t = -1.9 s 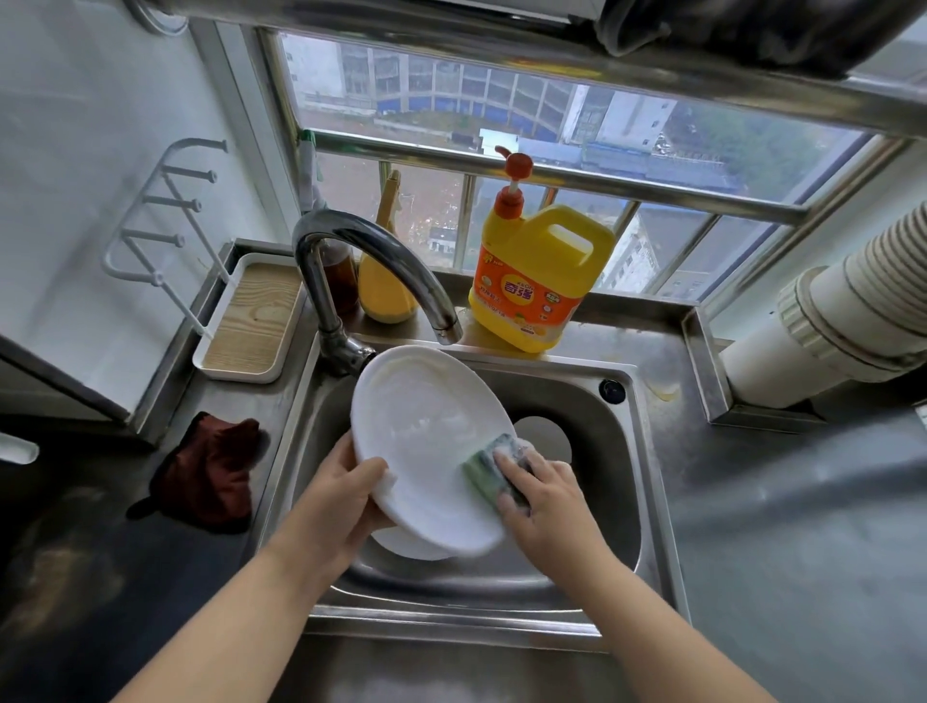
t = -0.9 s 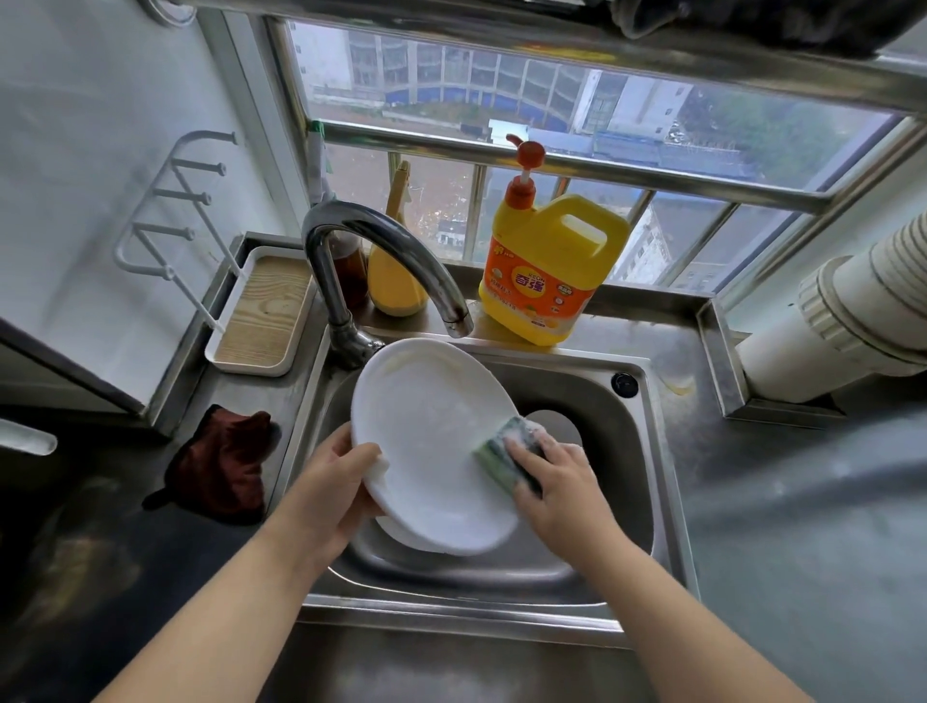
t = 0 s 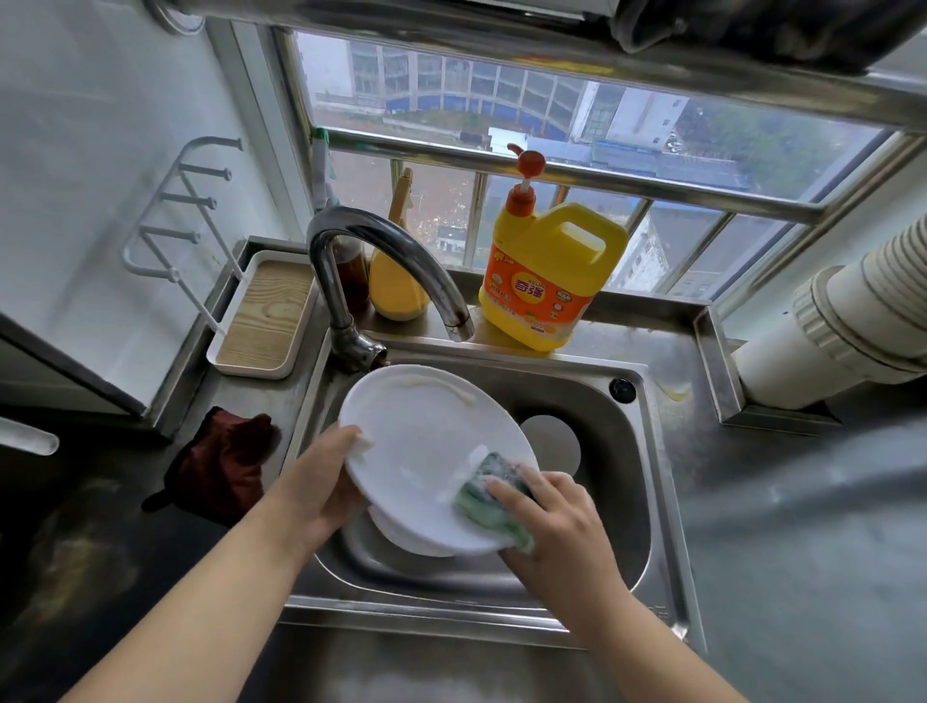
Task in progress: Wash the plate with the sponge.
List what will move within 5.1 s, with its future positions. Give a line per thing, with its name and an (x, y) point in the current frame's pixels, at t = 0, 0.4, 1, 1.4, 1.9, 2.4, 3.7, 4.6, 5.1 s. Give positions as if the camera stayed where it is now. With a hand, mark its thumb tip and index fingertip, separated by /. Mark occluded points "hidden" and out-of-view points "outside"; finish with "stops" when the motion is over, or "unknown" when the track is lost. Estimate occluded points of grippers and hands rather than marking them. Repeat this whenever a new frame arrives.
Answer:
white plate: (437, 458) (445, 452) (444, 461) (429, 443) (464, 473) (464, 474) (476, 526) (466, 485) (462, 470)
green sponge: (495, 499) (477, 486) (519, 453) (460, 495) (432, 442) (514, 425) (549, 486) (496, 484) (452, 487)
left hand: (376, 439)/(398, 420) (399, 477)/(406, 435) (393, 480)/(406, 437) (382, 477)/(394, 420) (421, 497)/(439, 450) (420, 514)/(438, 447) (401, 501)/(418, 457) (400, 486)/(414, 449) (419, 468)/(417, 427)
right hand: (494, 548)/(489, 481) (476, 514)/(472, 477) (524, 473)/(512, 436) (474, 527)/(452, 481) (426, 468)/(426, 419) (507, 433)/(517, 396) (559, 508)/(537, 462) (507, 508)/(483, 460) (467, 517)/(439, 475)

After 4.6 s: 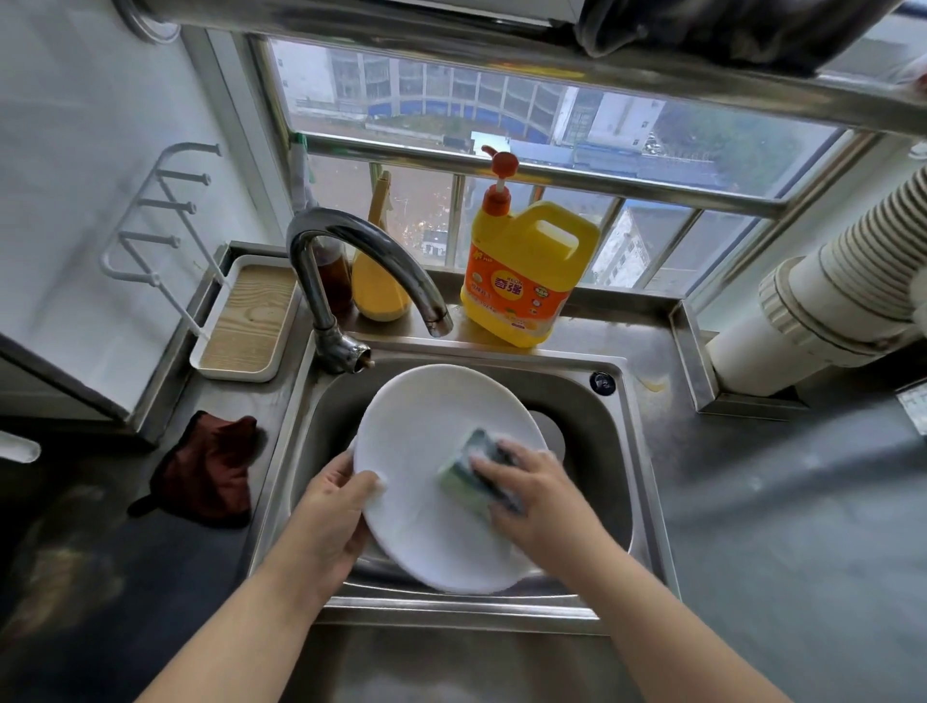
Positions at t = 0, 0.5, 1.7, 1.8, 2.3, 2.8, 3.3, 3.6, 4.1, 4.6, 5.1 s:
white plate: (450, 477) (446, 462) (430, 439) (441, 447) (467, 453) (481, 435) (472, 466) (459, 466) (449, 469) (450, 465) (439, 438)
green sponge: (479, 475) (436, 479) (552, 512) (532, 529) (514, 511) (506, 479) (479, 379) (456, 384) (461, 390) (470, 384) (529, 449)
left hand: (386, 480)/(399, 444) (404, 462)/(401, 422) (356, 443)/(369, 419) (365, 450)/(385, 431) (414, 493)/(391, 447) (437, 462)/(447, 472) (446, 422)/(466, 421) (438, 418)/(456, 420) (431, 423)/(451, 422) (420, 420)/(442, 427) (393, 427)/(404, 417)
right hand: (491, 499)/(467, 453) (452, 508)/(424, 468) (560, 531)/(540, 436) (547, 544)/(520, 437) (526, 503)/(514, 468) (523, 477)/(494, 411) (471, 404)/(474, 355) (453, 416)/(446, 367) (456, 425)/(454, 373) (461, 398)/(476, 353) (520, 435)/(537, 420)

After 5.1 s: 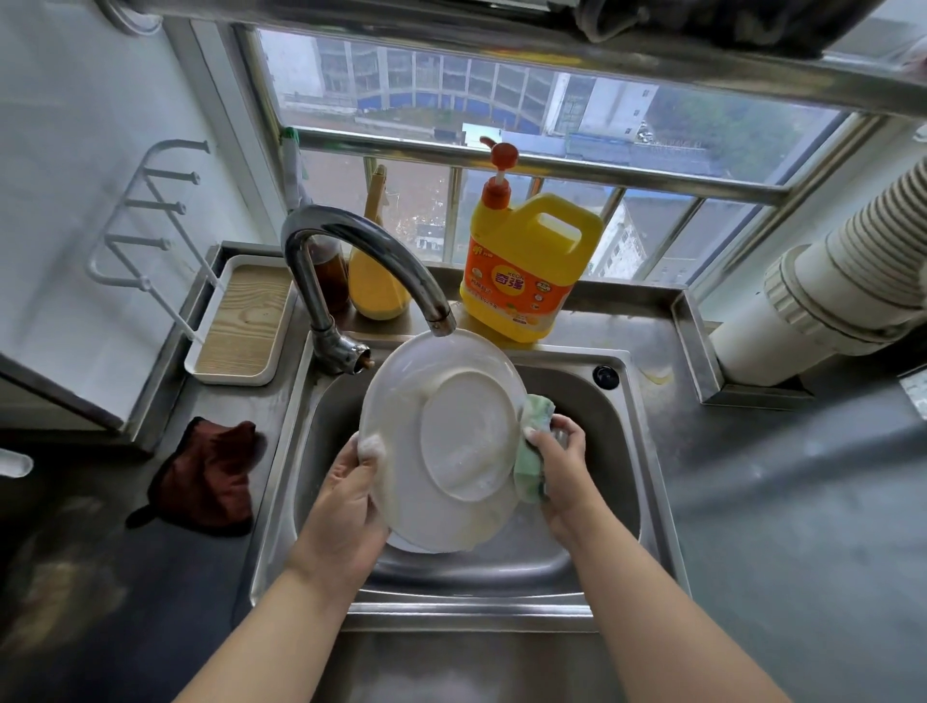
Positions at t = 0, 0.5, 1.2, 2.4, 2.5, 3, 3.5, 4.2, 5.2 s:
white plate: (445, 441) (461, 461) (455, 463) (465, 462) (465, 475) (461, 469) (448, 460) (433, 440) (462, 455)
green sponge: (535, 446) (534, 399) (472, 389) (551, 410) (540, 400) (521, 384) (502, 385) (511, 461) (525, 367)
left hand: (397, 431)/(408, 420) (419, 403)/(433, 408) (436, 427)/(460, 429) (406, 420)/(423, 423) (406, 406)/(429, 413) (429, 428)/(452, 439) (426, 431)/(448, 429) (376, 427)/(378, 452) (431, 432)/(452, 439)
right hand: (525, 433)/(541, 417) (517, 412)/(529, 367) (459, 404)/(473, 355) (541, 424)/(549, 379) (527, 418)/(531, 369) (508, 385)/(525, 357) (489, 387)/(497, 365) (504, 439)/(517, 434) (512, 371)/(525, 351)

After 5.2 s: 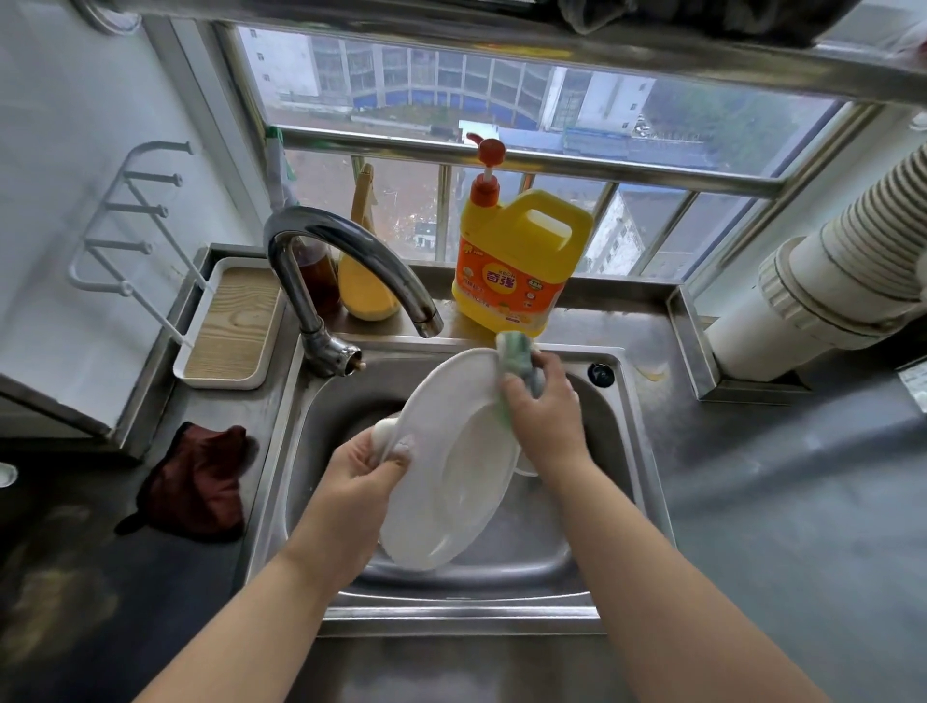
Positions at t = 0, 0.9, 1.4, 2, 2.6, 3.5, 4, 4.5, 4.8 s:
white plate: (450, 458) (440, 440) (428, 445) (424, 443) (435, 460) (415, 457) (454, 469) (436, 465) (461, 466)
green sponge: (517, 367) (505, 390) (489, 467) (439, 448) (440, 414) (436, 459) (492, 414) (511, 479) (480, 407)
left hand: (419, 435)/(441, 442) (394, 414)/(412, 420) (375, 407)/(392, 424) (377, 418)/(397, 410) (396, 435)/(419, 429) (372, 441)/(389, 423) (414, 458)/(433, 445) (387, 445)/(409, 429) (423, 452)/(445, 440)
right hand: (503, 371)/(516, 350) (494, 396)/(505, 362) (481, 497)/(480, 448) (441, 483)/(433, 429) (438, 435)/(437, 380) (438, 493)/(425, 437) (488, 426)/(488, 387) (507, 498)/(502, 454) (472, 426)/(477, 380)

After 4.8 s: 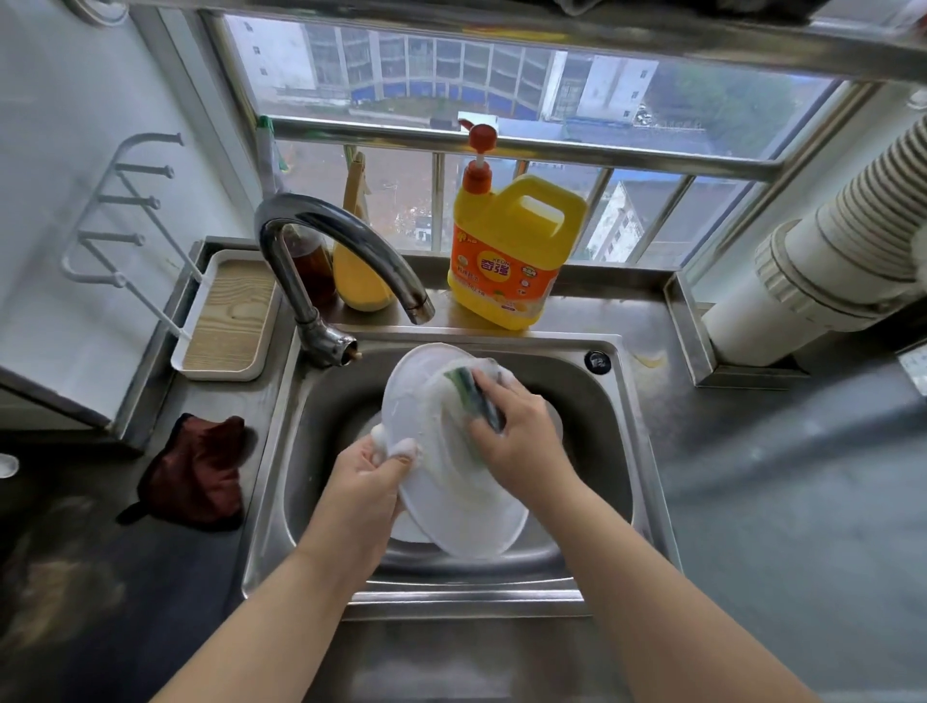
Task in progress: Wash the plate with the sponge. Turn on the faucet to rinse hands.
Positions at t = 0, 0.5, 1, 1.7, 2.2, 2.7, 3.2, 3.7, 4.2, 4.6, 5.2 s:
white plate: (455, 451) (435, 457) (416, 458) (447, 471) (438, 465) (440, 467) (393, 466) (409, 477) (417, 472) stops
green sponge: (475, 394) (518, 467) (566, 466) (503, 515) (478, 533) (463, 545) (524, 508) (526, 439) (546, 445) stops
left hand: (417, 438)/(439, 426) (368, 437)/(386, 427) (342, 456)/(351, 453) (415, 468)/(418, 469) (394, 511)/(400, 512) (370, 496)/(376, 493) (338, 505)/(350, 482) (348, 511)/(362, 491) (358, 434)/(355, 432) (362, 350)/(358, 357) (363, 353)/(358, 357)
right hand: (467, 413)/(471, 367) (520, 493)/(502, 446) (567, 466)/(563, 427) (512, 513)/(470, 435) (494, 523)/(477, 495) (478, 535)/(469, 502) (520, 515)/(522, 486) (521, 439)/(526, 424) (468, 437)/(465, 426) (468, 477)/(457, 469) (474, 472)/(464, 467)

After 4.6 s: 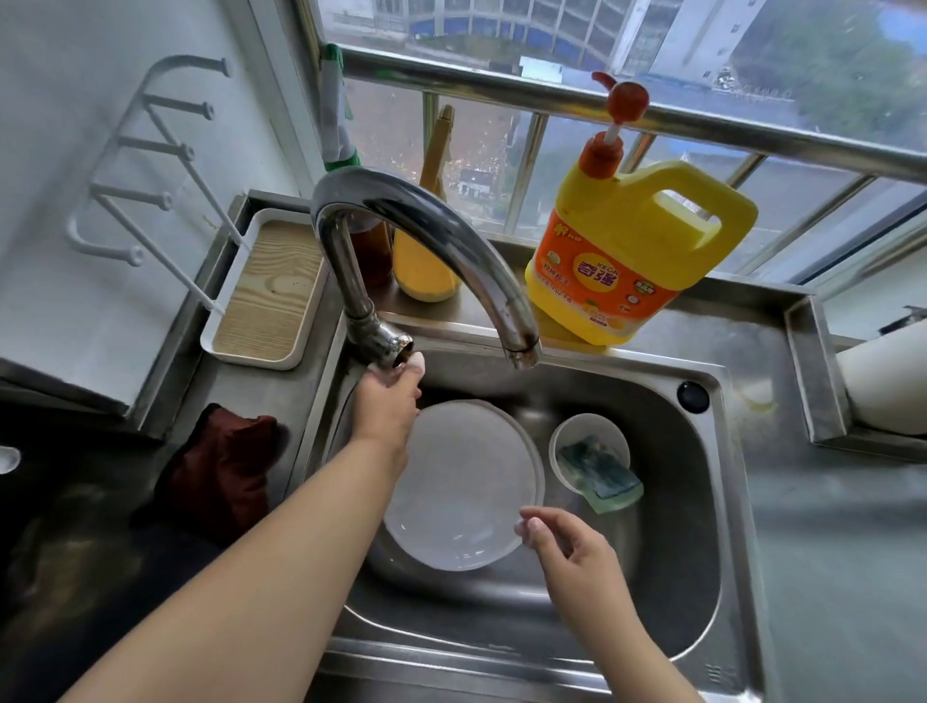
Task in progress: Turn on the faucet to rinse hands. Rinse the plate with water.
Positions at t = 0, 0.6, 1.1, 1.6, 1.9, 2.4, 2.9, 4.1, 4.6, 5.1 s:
white plate: (458, 486) (458, 486) (458, 486) (458, 486) (458, 486) (458, 486) (458, 486) (466, 492) (480, 502) (568, 467)
left hand: (417, 354)/(411, 359) (418, 354)/(410, 356) (428, 363)/(416, 366) (427, 460)/(433, 452) (438, 463)/(446, 459) (541, 421)/(555, 430) (537, 383)/(558, 402) (398, 499)/(384, 491) (396, 488)/(406, 494) (479, 490)/(484, 466)
right hand: (528, 525)/(519, 517) (536, 519)/(526, 514) (540, 538)/(525, 533) (504, 404)/(488, 410) (498, 375)/(492, 395) (574, 429)/(559, 422) (590, 475)/(574, 473) (529, 524)/(533, 511) (564, 518)/(555, 524) (648, 522)/(659, 534)

